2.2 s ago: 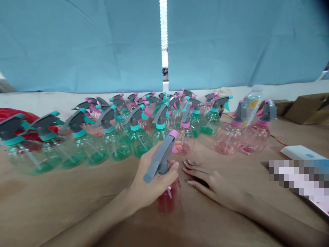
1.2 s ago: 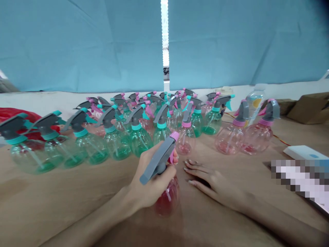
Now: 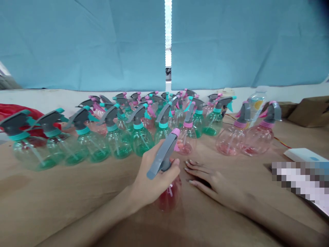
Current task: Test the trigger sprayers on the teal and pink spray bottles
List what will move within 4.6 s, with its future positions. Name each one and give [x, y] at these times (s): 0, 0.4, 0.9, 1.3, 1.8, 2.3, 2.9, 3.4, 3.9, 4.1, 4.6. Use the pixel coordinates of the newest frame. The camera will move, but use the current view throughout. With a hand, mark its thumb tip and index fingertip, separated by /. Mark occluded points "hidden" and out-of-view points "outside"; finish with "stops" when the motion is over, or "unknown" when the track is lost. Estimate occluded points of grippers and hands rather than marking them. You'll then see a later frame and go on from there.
pink spray bottle: [168, 178] [167, 178] [166, 179] [166, 178] [167, 177] [167, 177] [167, 177] [167, 176] [168, 176] [173, 175] [213, 164]
left hand: [176, 160]/[174, 161] [175, 161]/[173, 161] [170, 164]/[171, 165] [173, 163]/[173, 164] [173, 160]/[171, 162] [174, 160]/[171, 162] [174, 160]/[172, 159] [177, 160]/[175, 152] [181, 159]/[179, 148] [189, 158]/[184, 144] [239, 155]/[228, 138]

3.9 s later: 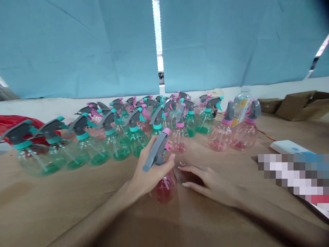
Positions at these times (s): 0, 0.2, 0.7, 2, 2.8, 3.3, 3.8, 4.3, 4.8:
pink spray bottle: [162, 173] [167, 171] [203, 160] [201, 129] stops
pink spray bottle: [223, 131] [223, 131] [223, 131] [223, 131] [229, 138] [200, 175] [168, 176] [162, 169] [165, 166]
left hand: [172, 156]/[170, 146] [179, 155]/[174, 143] [221, 149]/[213, 135] [195, 168]/[198, 160] [209, 163]/[211, 158] [218, 165]/[210, 142] [172, 158]/[175, 149] [166, 155]/[170, 149] [169, 153]/[172, 151]
right hand: [186, 185]/[179, 170] [187, 194]/[180, 169] [197, 184]/[198, 152] [206, 134]/[213, 125] [228, 139]/[233, 133] [193, 191]/[199, 170] [166, 213]/[165, 164] [188, 191]/[181, 165] [187, 191]/[182, 166]

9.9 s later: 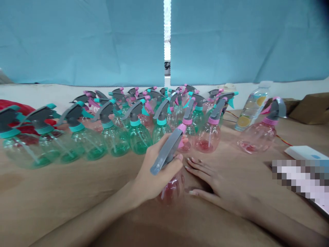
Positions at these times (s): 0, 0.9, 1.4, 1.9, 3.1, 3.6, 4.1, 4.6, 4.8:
left hand: [178, 156]/[184, 147] [182, 156]/[180, 153] [178, 158]/[181, 158] unknown

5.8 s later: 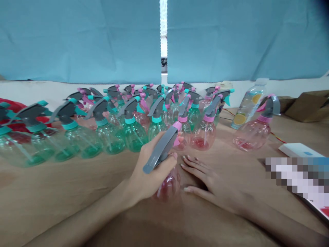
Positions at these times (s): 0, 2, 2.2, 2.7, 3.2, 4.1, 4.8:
pink spray bottle: [167, 169] [243, 159] [246, 148] [231, 128] [231, 124] [229, 127] [229, 127]
pink spray bottle: [256, 129] [256, 129] [256, 129] [256, 129] [256, 129] [253, 124] [265, 166]
left hand: [173, 153]/[175, 152] [258, 157]/[232, 129] [238, 166]/[223, 141] [215, 171]/[217, 159] [225, 161]/[226, 153] [230, 166]/[231, 160] [242, 176]/[233, 152]
right hand: [189, 191]/[182, 164] [232, 179]/[236, 151] [239, 165]/[243, 145] [228, 138]/[236, 127] [229, 135]/[233, 121] [250, 122]/[249, 118] [269, 175]/[262, 156]

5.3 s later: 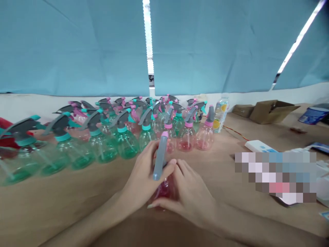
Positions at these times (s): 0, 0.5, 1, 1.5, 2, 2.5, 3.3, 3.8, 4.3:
pink spray bottle: [164, 179] [133, 179] [137, 173] [141, 170] [140, 170] stops
left hand: [172, 160]/[169, 145] [147, 160]/[148, 160] [146, 160]/[148, 160] [150, 158]/[153, 151] [150, 160]/[150, 155] [148, 158]/[149, 157] [147, 158]/[144, 160] [146, 160]/[147, 159] [147, 157]/[149, 156]
right hand: [151, 206]/[163, 175] [169, 194]/[164, 165] [171, 190]/[167, 166] [173, 188]/[168, 167] [174, 187]/[168, 166] unknown

